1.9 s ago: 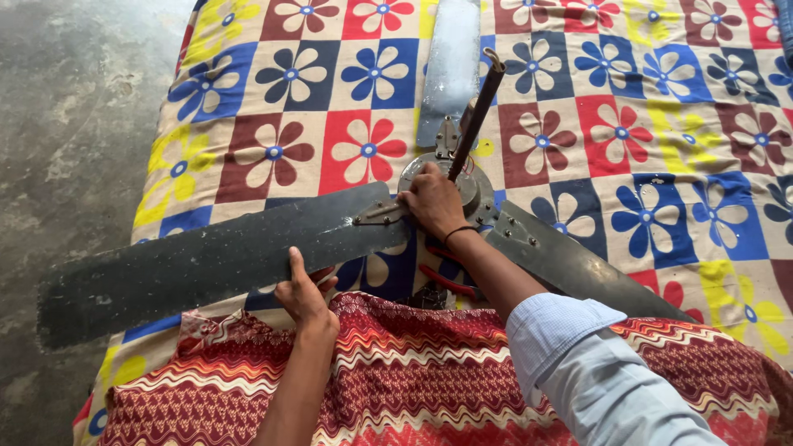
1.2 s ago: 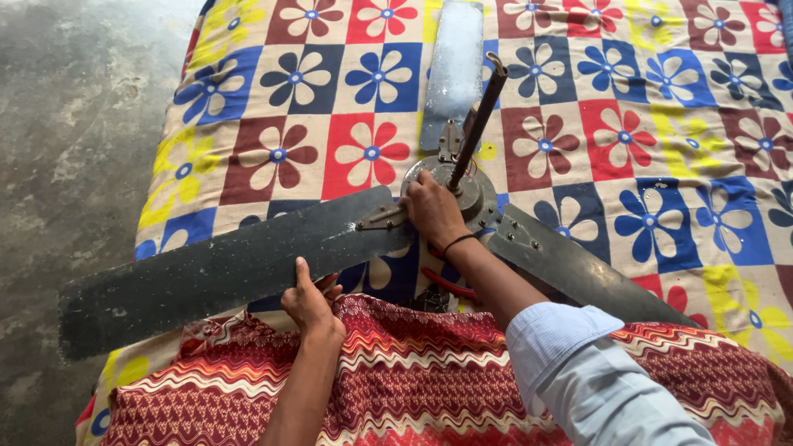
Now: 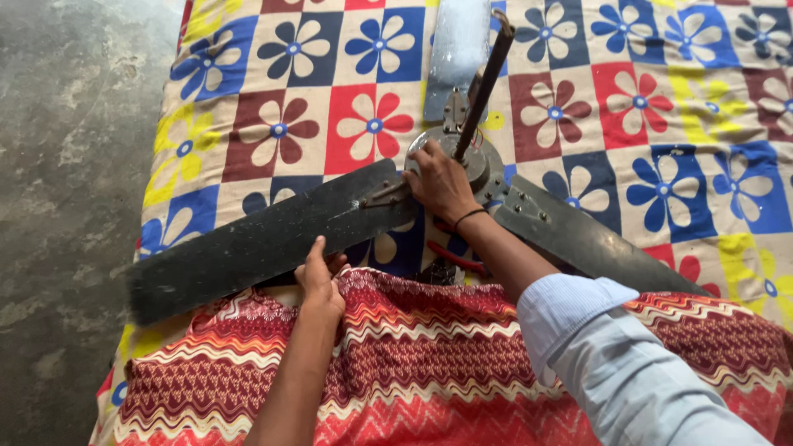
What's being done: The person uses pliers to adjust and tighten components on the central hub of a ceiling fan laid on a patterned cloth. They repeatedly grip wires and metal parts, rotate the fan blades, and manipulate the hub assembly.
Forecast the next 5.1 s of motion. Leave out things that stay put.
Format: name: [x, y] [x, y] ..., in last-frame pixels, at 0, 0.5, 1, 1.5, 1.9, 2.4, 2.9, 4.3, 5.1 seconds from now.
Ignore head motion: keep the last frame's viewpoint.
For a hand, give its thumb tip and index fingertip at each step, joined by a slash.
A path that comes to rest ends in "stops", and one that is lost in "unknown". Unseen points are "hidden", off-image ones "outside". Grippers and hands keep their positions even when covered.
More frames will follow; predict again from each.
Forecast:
ceiling fan with motor hub and downrod: [460, 166] [462, 166] [458, 158] [455, 167] [457, 166] [457, 168] [457, 168] [445, 175] [444, 177]
dark fan blade with metal bracket: [273, 238] [257, 232] [270, 235] [267, 244] [263, 245] [265, 246] [265, 248] [266, 242] [266, 241]
left hand: [319, 241]/[325, 247] [323, 238]/[329, 252] [347, 241]/[347, 262] [401, 177]/[399, 169] [408, 180]/[407, 173] [407, 178]/[405, 174] [411, 179]/[404, 177] [401, 180]/[407, 169] [393, 177]/[394, 186]
right hand: [407, 175]/[412, 167] [411, 169]/[413, 170] [413, 180]/[421, 177] [413, 189]/[418, 186] [418, 198]/[418, 188] [415, 196]/[418, 192] [413, 196]/[418, 191] [436, 206]/[456, 157] [435, 213]/[453, 163]

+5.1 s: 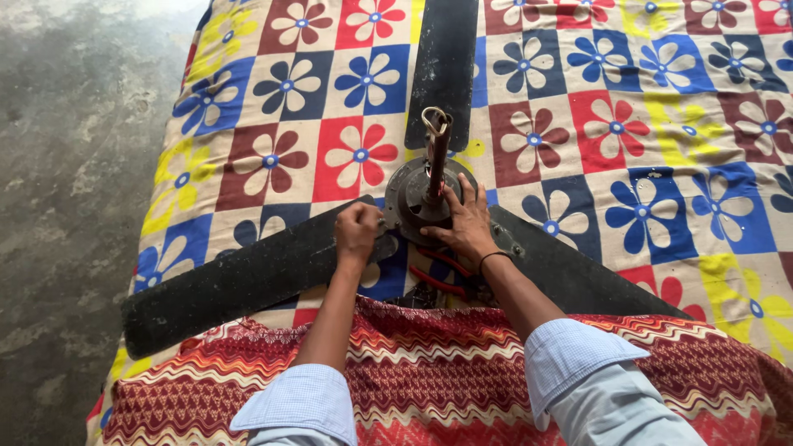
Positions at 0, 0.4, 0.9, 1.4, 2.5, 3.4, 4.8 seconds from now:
dark fan blade with metal bracket: [258, 273] [259, 273] [259, 272] [260, 270] [257, 279] [237, 285] [259, 296]
left hand: [380, 205]/[381, 213] [398, 222]/[395, 221] [399, 222]/[388, 215] [400, 220]/[395, 214] [366, 241]/[324, 223] [369, 236]/[330, 224] [355, 207]/[339, 218]
right hand: [424, 238]/[440, 188] [423, 237]/[439, 187] [420, 236]/[437, 186] [421, 234]/[437, 185] [420, 227]/[443, 180] [392, 219]/[396, 211] [402, 245]/[400, 237]

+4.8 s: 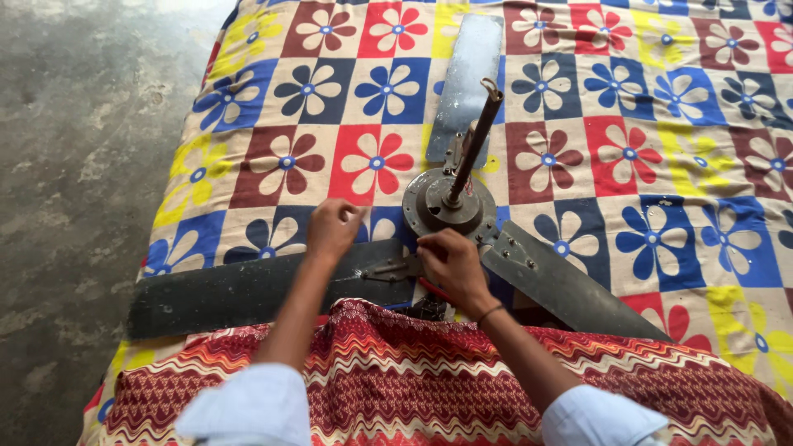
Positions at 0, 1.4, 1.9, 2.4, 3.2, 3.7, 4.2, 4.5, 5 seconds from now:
dark fan blade with metal bracket: [273, 290] [256, 277] [268, 286] stops
red zigzag-patterned blanket: [419, 388] [419, 388] [419, 388] [422, 368] [415, 381] [418, 387] [415, 430] [418, 436] [415, 405]
left hand: [374, 208]/[356, 218] [295, 139]/[329, 156] [371, 228]/[361, 224] [386, 293]/[375, 277] [387, 310]/[366, 319] [376, 326]/[354, 328] [366, 384]/[339, 389] [356, 396]/[329, 398] [381, 311]/[359, 315]
right hand: [420, 250]/[419, 242] [415, 276]/[418, 265] [440, 274]/[442, 267] [466, 298]/[474, 282] [440, 315]/[448, 311] [418, 350]/[437, 357] [410, 357]/[429, 364] [410, 371]/[419, 370] [433, 317]/[435, 311]

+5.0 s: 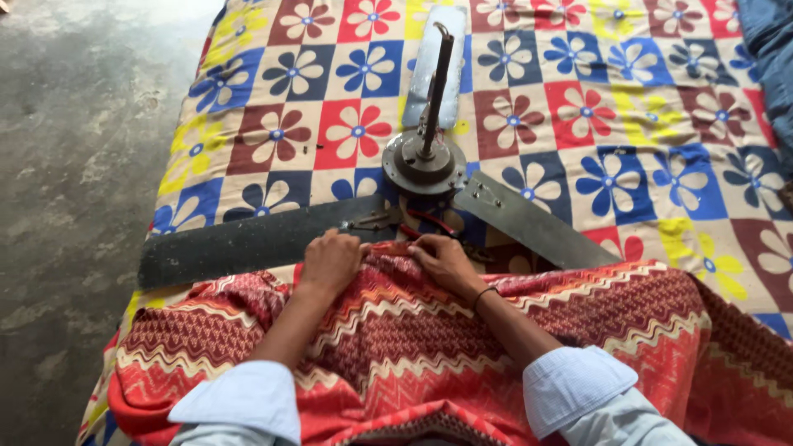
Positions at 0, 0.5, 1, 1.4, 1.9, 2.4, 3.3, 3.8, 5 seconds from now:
ceiling fan with motor hub and downrod: [424, 162] [424, 162] [424, 162] [424, 162] [424, 162] [424, 162] [424, 162] [424, 162] [434, 147]
red-handled pliers: [434, 228] [434, 228] [434, 228] [434, 228] [431, 215] [437, 218] [431, 213] [428, 214] [455, 174]
red zigzag-patterned blanket: [403, 331] [396, 325] [396, 326] [397, 325] [401, 323] [416, 321] stops
left hand: [367, 247]/[348, 253] [341, 253]/[340, 251] [334, 257]/[324, 252] [358, 258]/[353, 255] [360, 257]/[353, 255] [335, 242]/[335, 227] [348, 251]/[322, 236] [327, 247]/[317, 259] [448, 124]/[434, 105]
right hand: [412, 249]/[413, 247] [399, 269]/[400, 262] [398, 264]/[402, 262] [428, 234]/[435, 202] [431, 238]/[443, 215] [435, 232]/[453, 225] [429, 237]/[449, 214] [431, 238]/[448, 216] [520, 208]/[514, 206]

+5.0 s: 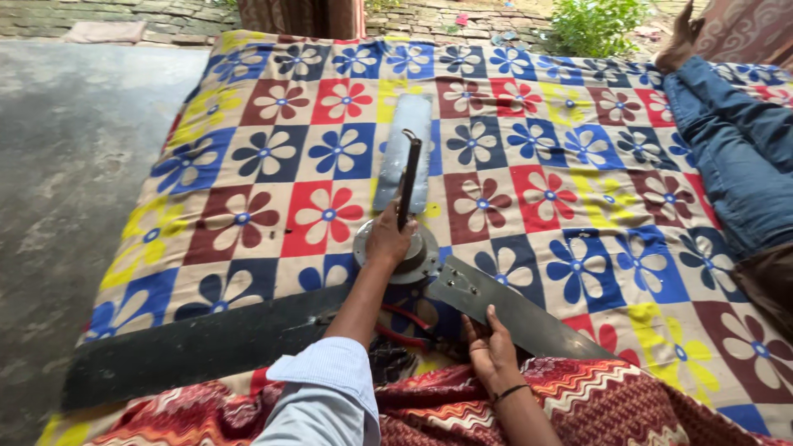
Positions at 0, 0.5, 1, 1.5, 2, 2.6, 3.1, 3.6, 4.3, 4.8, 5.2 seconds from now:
ceiling fan with motor hub and downrod: [399, 250] [394, 251] [382, 253] [366, 269] [366, 269] [366, 269] [366, 269] [366, 269] [366, 269] [366, 269] [351, 281]
red-handled pliers: [415, 332] [415, 332] [415, 332] [371, 365] [365, 366] [306, 334] [370, 291] [431, 306] [447, 331] [438, 326] [421, 293]
dark checked rag: [389, 363] [389, 363] [389, 363] [389, 363] [389, 363] [389, 363] [389, 363] [366, 348] [261, 362] [235, 331] [235, 331]
left hand: [414, 224]/[400, 203] [390, 219]/[379, 202] [376, 270]/[361, 266] [371, 355]/[363, 355] [379, 384]/[375, 376] [318, 306]/[310, 297] [394, 285]/[394, 277] [360, 344]/[352, 346] [263, 311]/[263, 309] [376, 343]/[362, 352] [452, 368]/[452, 366]
right hand: [493, 308]/[486, 304] [490, 296]/[488, 291] [452, 337]/[437, 339] [400, 366]/[413, 316] [402, 344]/[391, 331] [368, 265]/[360, 243] [369, 249]/[394, 214] [458, 231]/[452, 217] [489, 263]/[473, 259] [478, 270]/[467, 253] [461, 239]/[457, 210]

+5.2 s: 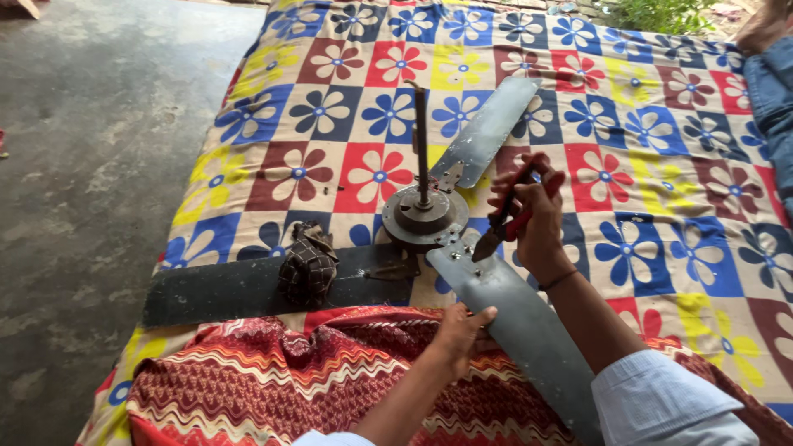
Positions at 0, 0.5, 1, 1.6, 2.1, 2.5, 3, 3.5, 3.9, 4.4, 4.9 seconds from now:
ceiling fan with motor hub and downrod: [425, 214] [448, 247] stops
red-handled pliers: [509, 213] [490, 222] [497, 238] [493, 235] [469, 237] [466, 235] [466, 231] [492, 227] [485, 227] [478, 242] [487, 246]
left hand: [498, 306]/[495, 306] [513, 369]/[518, 369] [446, 277]/[431, 259] [460, 294]/[441, 260] [460, 294]/[437, 258] [459, 293]/[439, 257] [461, 296]/[439, 260] [462, 295]/[440, 259] [463, 294]/[440, 254] [467, 291]/[442, 226] [469, 292]/[461, 231]
right hand: [524, 188]/[521, 162] [494, 192]/[482, 177] [511, 214]/[499, 198] [506, 213]/[494, 189] [472, 214]/[462, 192] [471, 196]/[452, 195] [477, 187]/[451, 188] [498, 188]/[487, 178] [504, 190]/[477, 184] [489, 211]/[462, 195] [491, 205]/[467, 207]

